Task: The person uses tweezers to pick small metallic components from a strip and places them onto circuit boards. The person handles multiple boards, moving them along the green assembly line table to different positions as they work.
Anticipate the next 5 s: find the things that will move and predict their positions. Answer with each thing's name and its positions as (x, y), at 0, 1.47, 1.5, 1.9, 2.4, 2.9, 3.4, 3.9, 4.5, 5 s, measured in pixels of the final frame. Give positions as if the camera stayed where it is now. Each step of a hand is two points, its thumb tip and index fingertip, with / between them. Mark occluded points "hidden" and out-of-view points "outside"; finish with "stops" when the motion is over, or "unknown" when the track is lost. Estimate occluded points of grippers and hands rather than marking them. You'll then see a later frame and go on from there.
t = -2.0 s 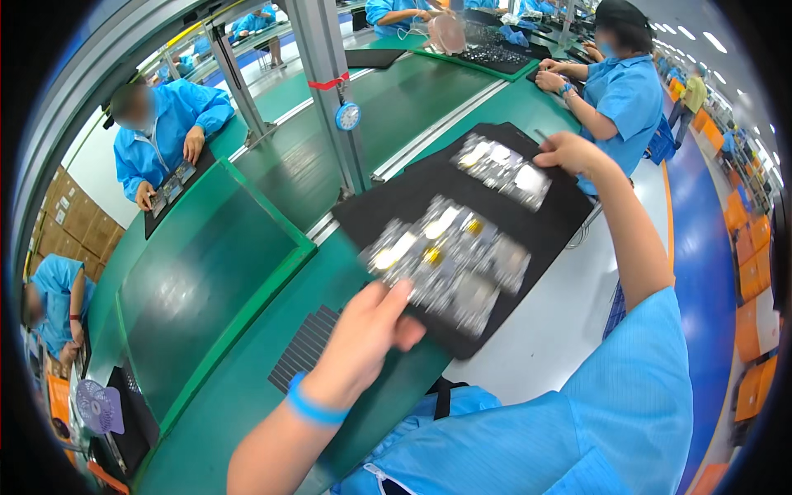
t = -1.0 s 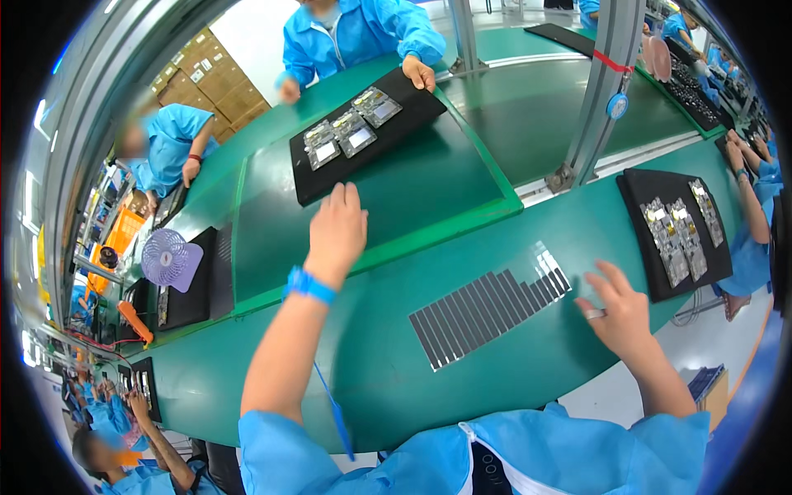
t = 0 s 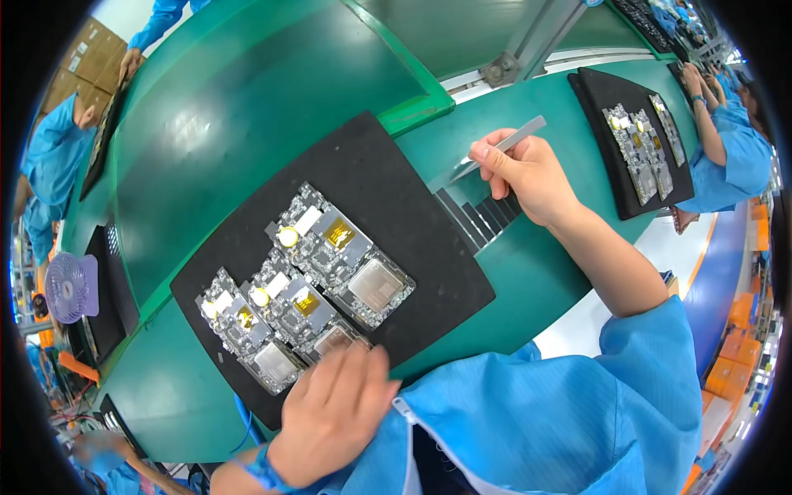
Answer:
black foam tray with three circuit boards: (328, 266) (316, 289) stops
metal tweezers: (499, 148) (413, 239) (413, 239) (411, 237) (410, 236) (417, 293) (417, 301) (517, 156) (499, 156) (413, 247)
small dark gray pad: hidden hidden hidden hidden hidden hidden hidden hidden (454, 196) (365, 290)
left hand: (386, 390)/(377, 352) (426, 349)/(391, 313) (426, 348)/(390, 313) (419, 344)/(390, 312) (413, 340)/(391, 314) (416, 352)/(389, 310) (416, 350)/(387, 312) (463, 312)/(446, 263) (500, 286)/(481, 243) (385, 377)/(360, 343)
right hand: (471, 150)/(472, 157) (389, 238)/(403, 215) (389, 239)/(403, 215) (387, 240)/(402, 216) (386, 240)/(400, 216) (388, 292)/(390, 291) (382, 303)/(383, 299) (499, 151)/(508, 140) (480, 154)/(489, 143) (398, 238)/(413, 225)

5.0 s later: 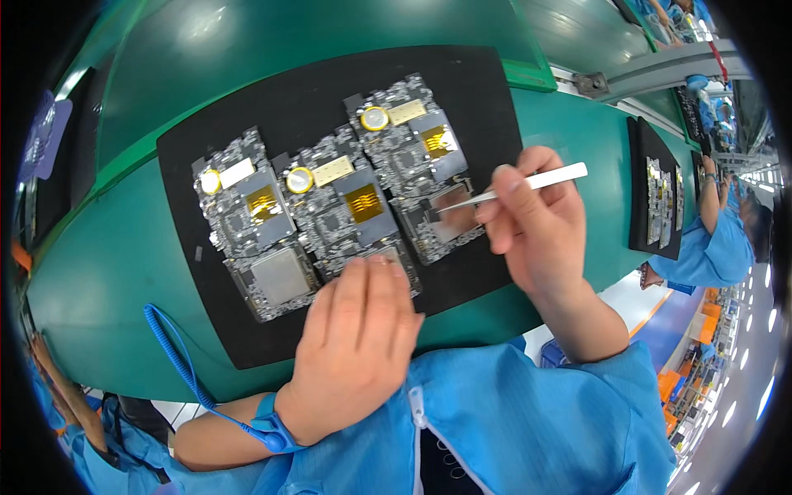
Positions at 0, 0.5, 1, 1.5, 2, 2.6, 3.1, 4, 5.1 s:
metal tweezers: (515, 187) (443, 238) (442, 244) (443, 242) (442, 287) (459, 310) (586, 173) (483, 208) (344, 235)
small dark gray pad: (433, 215) (360, 269) (362, 273) (358, 272) stops
small dark gray pad: hidden hidden hidden hidden hidden hidden hidden (401, 236) (275, 262)
left hand: (410, 327)/(405, 277) (392, 325)/(374, 292) (393, 325)/(375, 299) (391, 325)/(374, 304) (385, 337)/(374, 303) (380, 341)/(369, 305) (533, 274)/(540, 218) (369, 343)/(342, 293) (336, 332)/(301, 301)
right hand: (510, 172)/(517, 167) (422, 232)/(448, 220) (415, 240)/(445, 228) (415, 238)/(446, 226) (405, 283)/(434, 294) (426, 303)/(450, 304) (579, 160)/(585, 164) (479, 189)/(497, 191) (313, 232)/(348, 220)

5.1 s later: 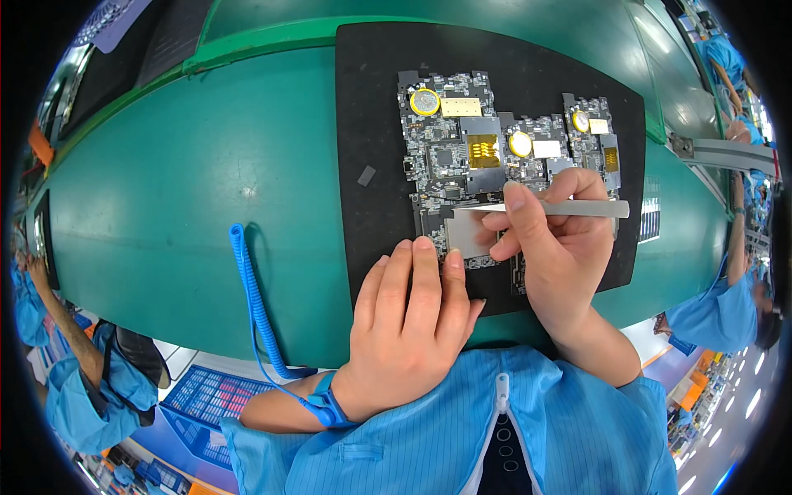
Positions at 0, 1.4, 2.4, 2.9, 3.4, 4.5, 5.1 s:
black foam tray with three circuit boards: (495, 171) (495, 171) (495, 171) (544, 187) (668, 219) (701, 244) (701, 244)
metal tweezers: (542, 208) (522, 265) (685, 259) (654, 203) (715, 250) (674, 214) (679, 217)
left hand: (466, 302)/(452, 261) (449, 303)/(451, 262) (357, 257)/(334, 211) (436, 204)/(426, 196) (668, 274)/(673, 243) (630, 268)/(648, 230) (628, 265)/(648, 229)
right hand: (514, 195)/(543, 196) (469, 241)/(504, 241) (683, 236)/(675, 222) (648, 214)/(639, 202) (710, 251)/(713, 254) (669, 201)/(669, 209) (676, 205)/(671, 211)

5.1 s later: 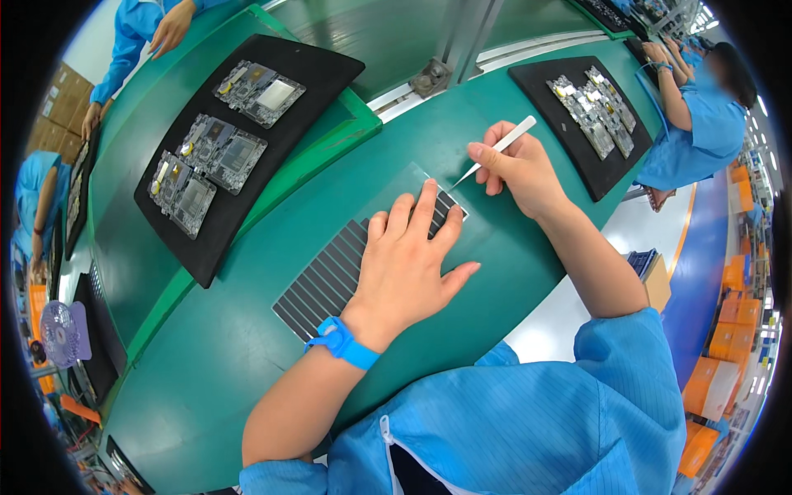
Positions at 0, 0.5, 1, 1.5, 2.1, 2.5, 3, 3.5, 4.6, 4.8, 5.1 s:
black foam tray with three circuit boards: (238, 142) (238, 142) (238, 142) (227, 144) (269, 299) (285, 292) stops
metal tweezers: (495, 148) (488, 151) (491, 150) (502, 142) (361, 214) (359, 248) (362, 250) (360, 249) (462, 162) (485, 153) (484, 158)
small dark gray pad: hidden hidden (442, 189) (456, 171) (317, 274) (308, 293) (308, 290) hidden (301, 291) stops
left hand: (467, 265)/(456, 212) (467, 266)/(454, 213) (464, 267)/(455, 213) (220, 265)/(217, 229) (339, 384)/(325, 353) (349, 334)/(336, 307) (353, 330)/(342, 308) (344, 323)/(336, 314) (384, 340)/(364, 300) (466, 301)/(453, 247) (485, 284)/(465, 227)
right hand: (471, 147)/(484, 152) (459, 153)/(478, 156) (475, 141)/(485, 145) (493, 128)/(501, 136) (336, 209)/(365, 197) (334, 245)/(360, 229) (337, 246)/(365, 232) (335, 250)/(361, 236) (442, 154)/(465, 153) (465, 145)/(485, 144) (463, 153)/(483, 150)

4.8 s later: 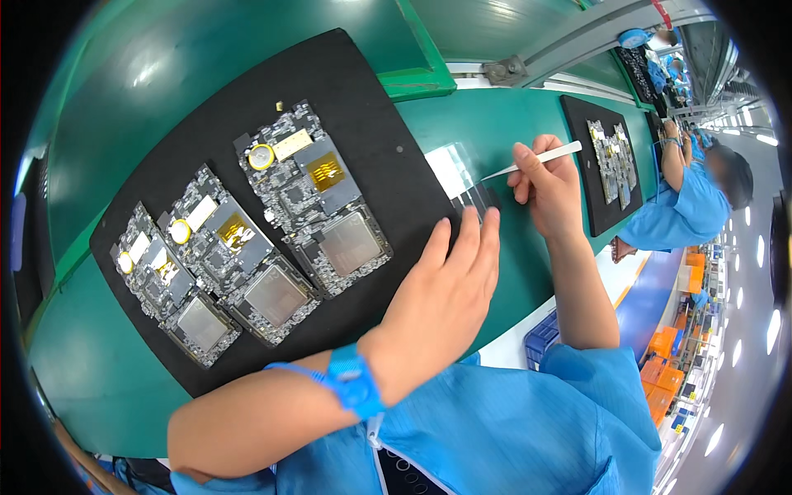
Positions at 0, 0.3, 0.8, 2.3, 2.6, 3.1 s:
metal tweezers: (532, 161) (528, 165) (549, 174) (357, 224) (324, 253) (323, 254)
small dark gray pad: hidden (476, 189) hidden (285, 275) (265, 298) (268, 293)
left hand: (478, 293)/(484, 237) (489, 281)/(490, 221) (478, 305)/(482, 247) (366, 354)/(321, 304) (348, 357)/(305, 322) (348, 356)/(305, 320)
right hand: (520, 147)/(533, 153) (514, 152)/(529, 158) (540, 149)/(553, 159) (326, 213)/(367, 206) (292, 247)/(327, 236) (293, 253)/(324, 238)

